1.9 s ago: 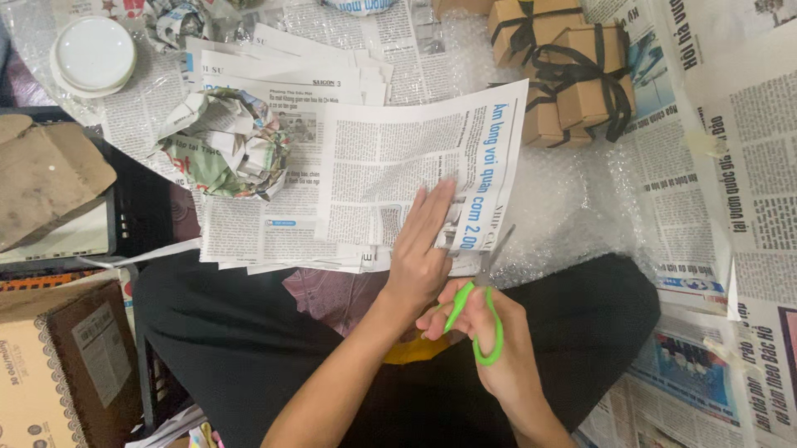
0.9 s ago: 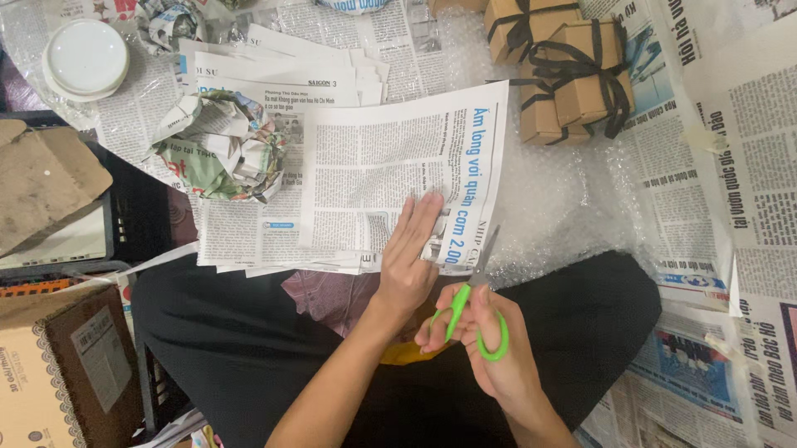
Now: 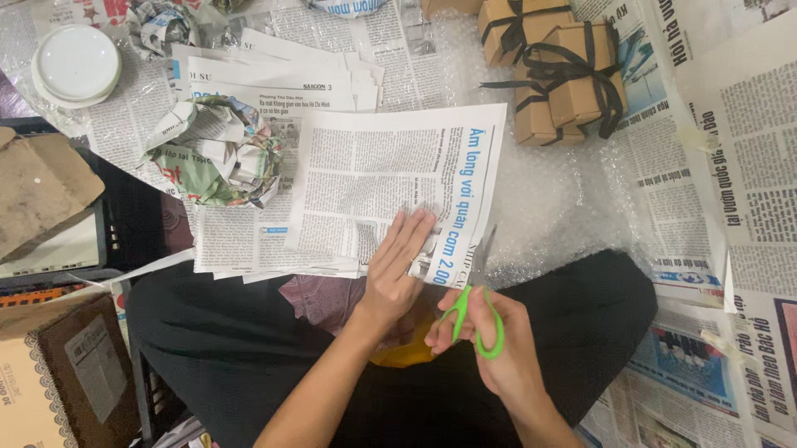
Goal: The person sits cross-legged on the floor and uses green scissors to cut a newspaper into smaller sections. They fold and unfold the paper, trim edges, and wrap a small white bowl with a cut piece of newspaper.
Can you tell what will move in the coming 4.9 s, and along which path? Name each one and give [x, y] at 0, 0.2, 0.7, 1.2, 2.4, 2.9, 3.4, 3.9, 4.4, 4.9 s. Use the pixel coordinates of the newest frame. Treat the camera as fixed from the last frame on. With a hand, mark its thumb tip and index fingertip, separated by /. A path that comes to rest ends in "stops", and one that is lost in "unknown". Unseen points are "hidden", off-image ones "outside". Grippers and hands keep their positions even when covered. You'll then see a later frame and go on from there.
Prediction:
green-handled scissors: [474, 296] [475, 294] [492, 315] [487, 292] [492, 254] [486, 239] [495, 225] [504, 205] [537, 204] [504, 196]
newspaper sheet with blue headlines: [398, 190] [394, 196] [396, 204] [397, 206] [395, 218] [390, 217] [395, 219] [392, 221] [415, 220] [390, 217]
left hand: [417, 253]/[429, 238] [422, 260]/[426, 249] [427, 263]/[427, 251] [428, 270]/[428, 260] [429, 284]/[417, 296] [431, 282]/[415, 299] [441, 290]/[422, 302] [433, 282]/[446, 266] [389, 285]/[396, 261] [346, 172]/[355, 169]
right hand: [480, 287]/[443, 305] [480, 283]/[447, 311] [507, 300]/[462, 341] [495, 277]/[461, 316] [482, 239]/[466, 279] [479, 221]/[472, 263] [492, 206]/[485, 254] [498, 188]/[488, 224] [537, 206]/[558, 189] [518, 226]/[528, 176]

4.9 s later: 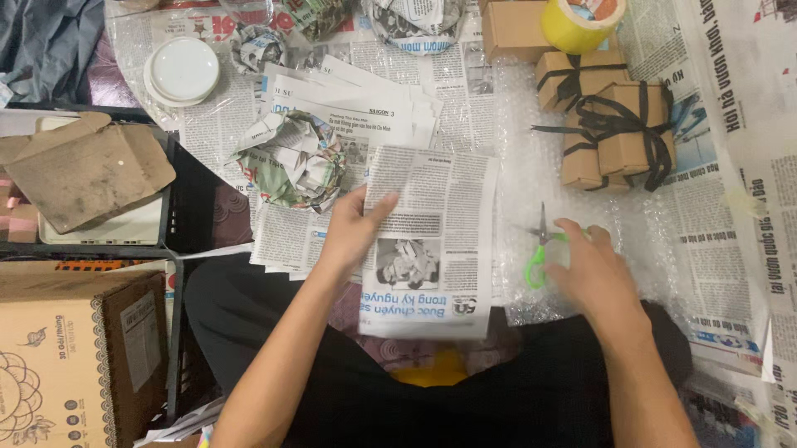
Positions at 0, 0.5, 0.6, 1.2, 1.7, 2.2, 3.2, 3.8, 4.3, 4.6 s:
newspaper sheet with blue headlines: [430, 243] [434, 241] [433, 243] [440, 246] [449, 247] [447, 253] [433, 251] [415, 252] [398, 266] [400, 287]
left hand: [395, 196]/[402, 194] [392, 191]/[394, 189] [390, 192]/[395, 193] [387, 221]/[387, 211] [433, 282]/[424, 264] [361, 255]/[354, 233] [292, 238]/[286, 217] [287, 261]/[271, 218] [229, 285]/[228, 273] [221, 304]/[214, 290]
right hand: [549, 268]/[564, 221] [476, 244]/[478, 232] [480, 238]/[483, 232] [506, 232]/[508, 225] [461, 311]/[489, 232] [554, 258]/[557, 246] [576, 238]/[599, 219] [572, 241]/[577, 226] [592, 246]/[586, 237] [608, 282]/[618, 248]

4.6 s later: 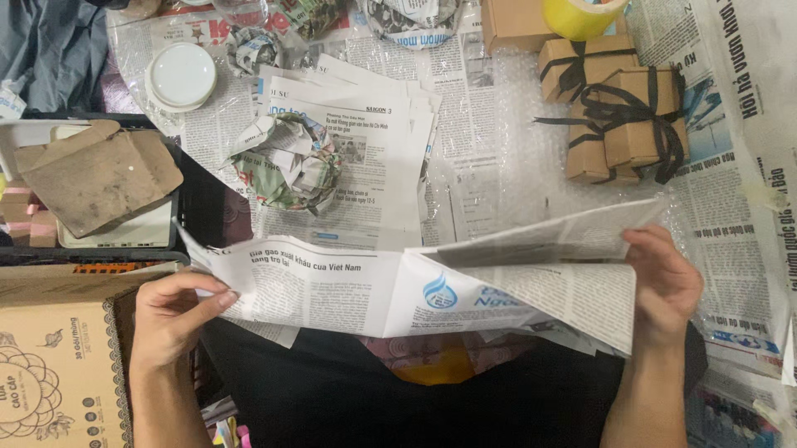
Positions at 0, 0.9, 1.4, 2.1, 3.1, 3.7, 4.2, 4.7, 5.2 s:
newspaper sheet with blue headlines: [401, 286] [396, 295] [389, 256] [486, 250] [556, 185] [605, 222] [500, 228] [457, 249] [430, 235]
left hand: [227, 303]/[220, 290] [223, 308]/[218, 292] [269, 276]/[239, 228] [465, 303]/[481, 245] [518, 434]/[540, 404] [375, 106]/[384, 88] [289, 166]/[274, 154] [269, 205]/[242, 202] [249, 221]/[211, 200]
right hand: [621, 280]/[631, 244] [648, 280]/[640, 232] [591, 273]/[613, 226] [634, 307]/[663, 183] [697, 134]/[771, 49] [693, 110]/[759, 46] [698, 108]/[780, 40] [530, 357]/[515, 346] [531, 363]/[514, 350]

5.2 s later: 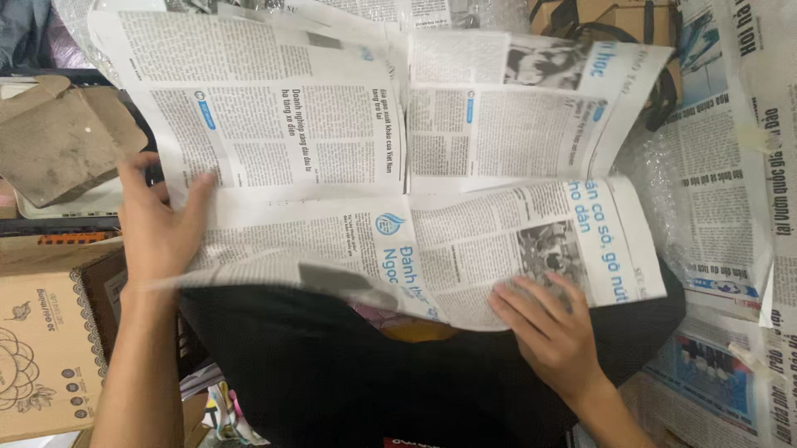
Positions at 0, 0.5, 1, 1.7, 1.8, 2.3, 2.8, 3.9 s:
green-handled scissors: hidden hidden [540, 192] [540, 192] [540, 192] [531, 211] [529, 232] [439, 321]
newspaper sheet with blue headlines: [405, 187] [396, 182] [350, 169] [340, 91] [343, 91] [374, 159] [403, 184] [406, 209]
left hand: [208, 178]/[163, 155] [207, 199]/[118, 165] [199, 206]/[159, 199] [137, 251]/[155, 194] [205, 297]/[168, 217] [248, 295]/[232, 262] [254, 282]/[200, 237] [413, 278]/[413, 268]
right hand: [510, 312]/[493, 299] [562, 242]/[575, 253] [516, 206]/[527, 181] [533, 229]/[546, 207] [534, 226]/[555, 190] [533, 236]/[553, 199] [535, 235]/[558, 215] [434, 329]/[430, 340]

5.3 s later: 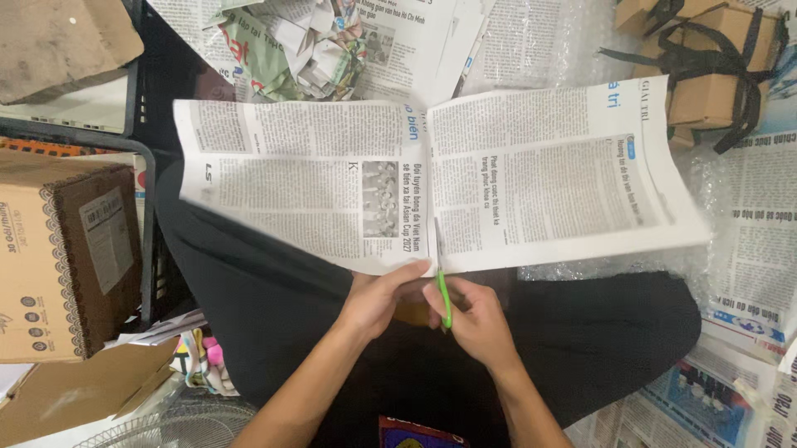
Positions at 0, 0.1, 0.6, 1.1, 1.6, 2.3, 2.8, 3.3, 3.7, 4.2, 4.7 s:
green-handled scissors: [442, 279] [443, 274] [439, 262] [444, 252] [441, 239] [449, 218] [439, 205] [435, 193] [443, 179] [511, 160] [598, 139]
newspaper sheet with blue headlines: [432, 184] [437, 184] [429, 181] [436, 185] [433, 190] [418, 191] [404, 192] [326, 201] [321, 208] [371, 219] [449, 191]
left hand: [421, 263]/[421, 250] [420, 265]/[420, 250] [414, 267]/[418, 250] [415, 273]/[420, 251] [415, 277]/[420, 252] [411, 277]/[418, 255] [411, 278]/[419, 258] [411, 283]/[421, 262] [411, 290]/[418, 270] [363, 263]/[335, 237] [332, 208]/[322, 194]
right hand: [428, 289]/[421, 296] [429, 285]/[423, 290] [424, 276]/[421, 269] [429, 264]/[425, 257] [426, 252]/[425, 241] [441, 231]/[440, 252] [427, 217]/[423, 224] [429, 205]/[426, 219] [426, 190]/[424, 194] [485, 182]/[494, 163] [570, 150]/[595, 124]

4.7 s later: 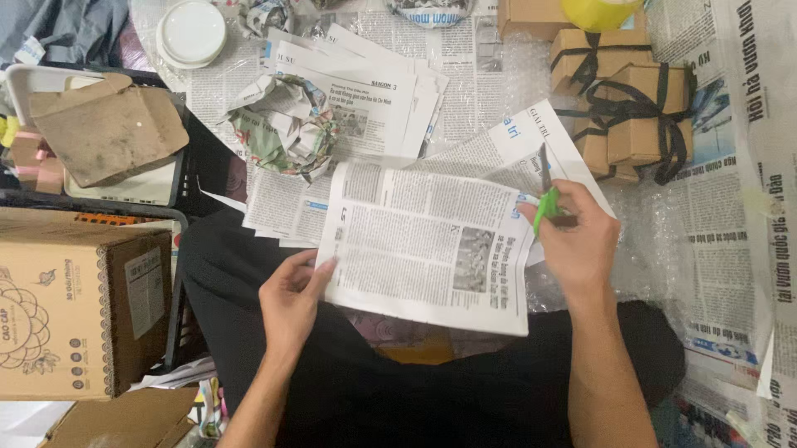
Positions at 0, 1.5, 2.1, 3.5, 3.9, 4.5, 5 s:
green-handled scissors: [547, 197] [574, 235] [593, 254] [455, 365] [457, 358] [457, 357] [459, 352]
newspaper sheet with blue headlines: [426, 246] [415, 212] [488, 213] [458, 229] [469, 226] [469, 226] [459, 228]
left hand: [329, 264]/[322, 254] [472, 312]/[486, 300] [428, 261]/[418, 217] [509, 257]/[536, 232] [505, 254]/[526, 232] [499, 248]/[524, 228] [494, 236]/[519, 216]
right hand: [524, 207]/[543, 185] [526, 226]/[574, 213] [559, 248]/[610, 232] [440, 369]/[429, 376] [443, 359]/[431, 370] stops

